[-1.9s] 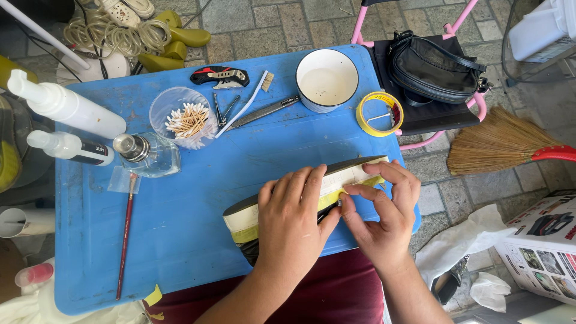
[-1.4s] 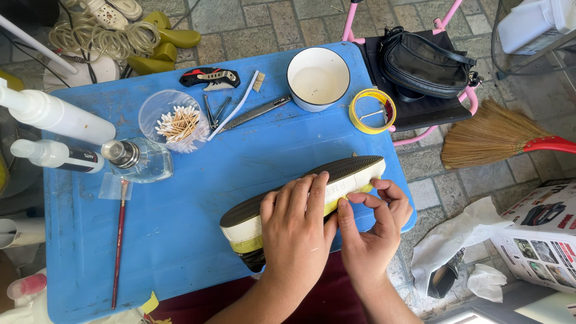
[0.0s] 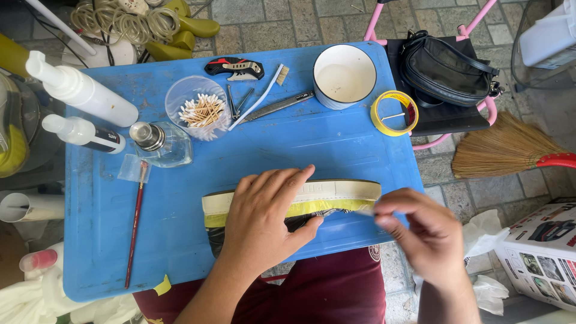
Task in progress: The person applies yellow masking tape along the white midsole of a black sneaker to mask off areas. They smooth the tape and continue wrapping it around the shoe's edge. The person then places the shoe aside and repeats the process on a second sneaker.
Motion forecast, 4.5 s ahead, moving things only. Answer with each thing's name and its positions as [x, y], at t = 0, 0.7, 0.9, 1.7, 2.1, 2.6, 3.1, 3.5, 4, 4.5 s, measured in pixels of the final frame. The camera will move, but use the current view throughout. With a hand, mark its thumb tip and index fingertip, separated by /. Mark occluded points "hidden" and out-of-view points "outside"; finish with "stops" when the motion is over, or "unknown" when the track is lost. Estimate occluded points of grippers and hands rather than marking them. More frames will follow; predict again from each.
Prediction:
black studded sneaker with yellow-taped edge: [292, 207] [291, 210] [290, 210] [269, 198] [274, 195] [273, 191] stops
thin metal blade strip: [362, 212] [347, 206] [345, 209] [381, 180] [373, 178] stops
left hand: [319, 221]/[307, 169] [319, 222]/[308, 173] [318, 222]/[309, 175] [298, 201]/[273, 160] [298, 216]/[282, 165] stops
right hand: [383, 220]/[383, 207] [357, 212]/[368, 195] [354, 212]/[364, 199] [385, 186]/[387, 180] [309, 202]/[321, 188] [308, 192]/[312, 191] [310, 191]/[311, 188] [309, 189]/[311, 189] [310, 188]/[315, 191] [313, 191]/[326, 192]

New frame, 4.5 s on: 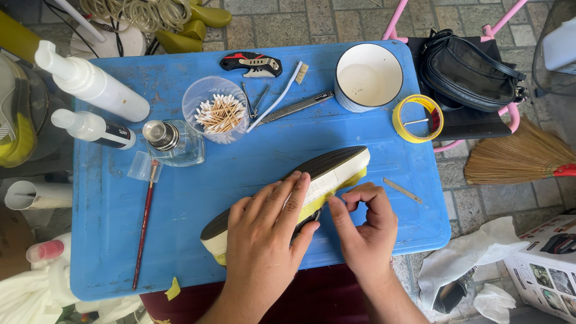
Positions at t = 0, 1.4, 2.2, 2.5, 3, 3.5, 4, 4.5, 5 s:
black studded sneaker with yellow-taped edge: [290, 200] [291, 197] [291, 205] [294, 205] [297, 198] [296, 199] [296, 201] [303, 208] [354, 240]
left hand: [317, 226]/[300, 173] [303, 234]/[283, 168] [245, 292]/[213, 219] [204, 239]/[218, 200] [213, 235]/[221, 199] [229, 241]/[160, 196] [270, 226]/[263, 189] [264, 252]/[229, 202] [313, 278]/[243, 199]
right hand: [333, 201]/[347, 202] [338, 182]/[362, 158] [353, 167]/[354, 142] [393, 180]/[377, 149] [390, 175]/[380, 154] [377, 191]/[374, 163] [381, 197]/[374, 162] [375, 212]/[373, 165] [493, 218]/[433, 184]

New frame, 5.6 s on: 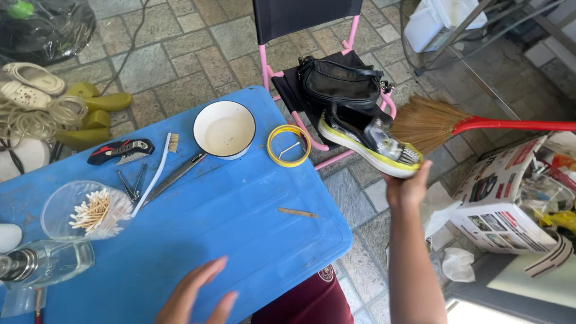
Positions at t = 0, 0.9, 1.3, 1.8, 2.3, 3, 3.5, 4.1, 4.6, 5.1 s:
black studded sneaker with yellow-taped edge: [369, 140] [238, 261] stops
black studded sneaker with white midsole: hidden [307, 193] [301, 193] [285, 224] [214, 306] outside outside outside outside [150, 320]
yellow masking tape roll: [289, 145] [289, 145] [289, 145] [289, 145] [289, 145] [289, 145] [289, 145] [290, 179] [284, 190] [260, 207]
bent cotton swab: [288, 148] [288, 148] [288, 148] [288, 148] [288, 148] [288, 148] [288, 148] [288, 148] [261, 200] [255, 205]
white wrapping bag: [436, 209] [436, 209] [436, 209] [284, 224] [280, 255] outside outside stops
left hand: [227, 294]/[215, 268] outside/[206, 311] outside [219, 320]/[216, 289] [253, 313]/[215, 258] outside/[159, 305] outside outside outside outside
right hand: [431, 161]/[407, 149] [295, 221]/[302, 212] [304, 226]/[296, 211] [299, 194]/[306, 185] [270, 301]/[266, 255] [314, 259]/[314, 248] [265, 231]/[271, 223] [283, 205]/[288, 199] [298, 216]/[286, 197] [273, 232]/[269, 221]

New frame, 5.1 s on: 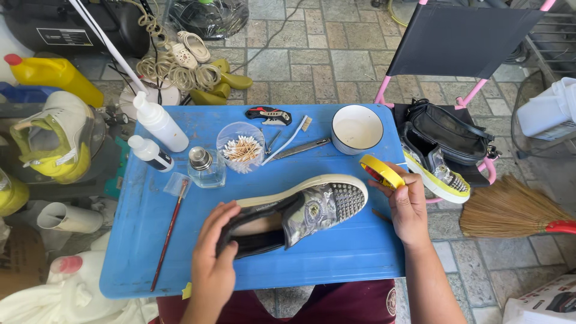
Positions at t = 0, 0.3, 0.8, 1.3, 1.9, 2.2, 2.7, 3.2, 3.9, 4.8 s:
black studded sneaker with white midsole: [295, 214] [296, 231] [297, 229] [281, 227] [281, 227] [281, 227] [281, 227] [281, 227] [281, 227] [294, 218]
yellow masking tape roll: [383, 172] [378, 172] [384, 171] [387, 190] [383, 197] [386, 196] [388, 195] [370, 205] [353, 180] [367, 218]
left hand: [231, 245]/[235, 211] [245, 260]/[251, 243] [238, 244]/[244, 234] [356, 222]/[354, 198] [352, 221]/[347, 216] [353, 231]/[349, 222] [362, 218]/[344, 203] [327, 218]/[295, 212] [311, 211]/[298, 210] [318, 235]/[307, 238]
right hand: [402, 188]/[396, 181] [403, 188]/[393, 181] [399, 194]/[395, 186] [375, 232]/[380, 221] [364, 234]/[370, 225] [364, 231]/[373, 223] [359, 239]/[371, 213] [356, 250]/[376, 227] [336, 215]/[361, 197] [355, 260]/[364, 240]

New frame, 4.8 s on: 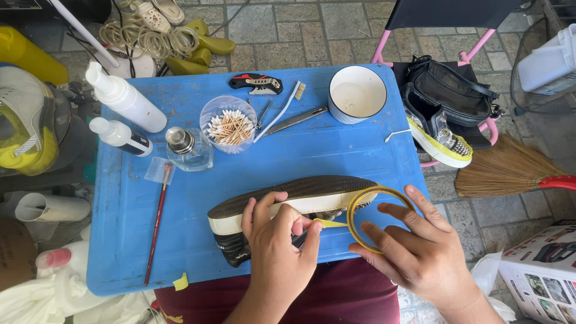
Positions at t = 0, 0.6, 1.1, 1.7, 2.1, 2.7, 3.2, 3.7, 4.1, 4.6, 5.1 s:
left hand: [317, 224]/[305, 229] [320, 225]/[306, 233] [319, 225]/[305, 234] [317, 221]/[305, 229] [316, 220]/[305, 229] [317, 220]/[306, 234] [317, 221]/[307, 234] [318, 220]/[307, 236] [316, 220]/[301, 210] [313, 219]/[298, 191] [314, 221]/[299, 192]
right hand: [359, 250]/[369, 229] [370, 252]/[342, 218] [372, 251]/[335, 214] [368, 248]/[335, 214] [368, 247]/[337, 211] [368, 247]/[335, 210] [370, 247]/[331, 209] [368, 245]/[326, 210] [370, 246]/[328, 210] [367, 245]/[328, 211] [365, 244]/[327, 210]

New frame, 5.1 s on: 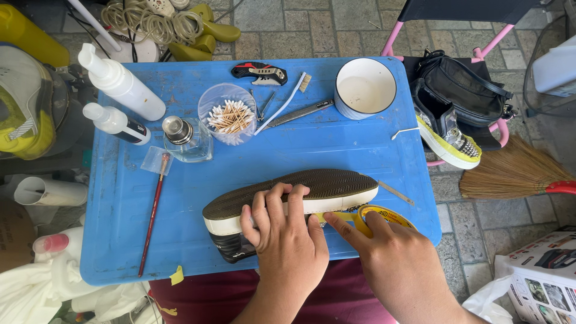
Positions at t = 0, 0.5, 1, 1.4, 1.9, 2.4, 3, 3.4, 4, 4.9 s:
yellow masking tape roll: [386, 223] [387, 223] [384, 216] [379, 219] [385, 216] [383, 216] [375, 217] [375, 213] [399, 204] [397, 205]
left hand: [316, 221]/[302, 190] [313, 218]/[305, 188] [320, 208]/[320, 179] [318, 204]/[320, 179] [318, 205]/[320, 178] [318, 205]/[320, 178] [320, 204]/[321, 178] [343, 201]/[339, 173] [332, 197]/[326, 172] [333, 196]/[326, 170]
right hand: [367, 246]/[330, 210] [369, 245]/[337, 209] [352, 238]/[349, 216] [360, 233]/[344, 209] [366, 233]/[347, 206] [367, 235]/[346, 206] [363, 235]/[345, 204] [367, 230]/[348, 203] [376, 238]/[362, 209] [372, 228]/[356, 195]

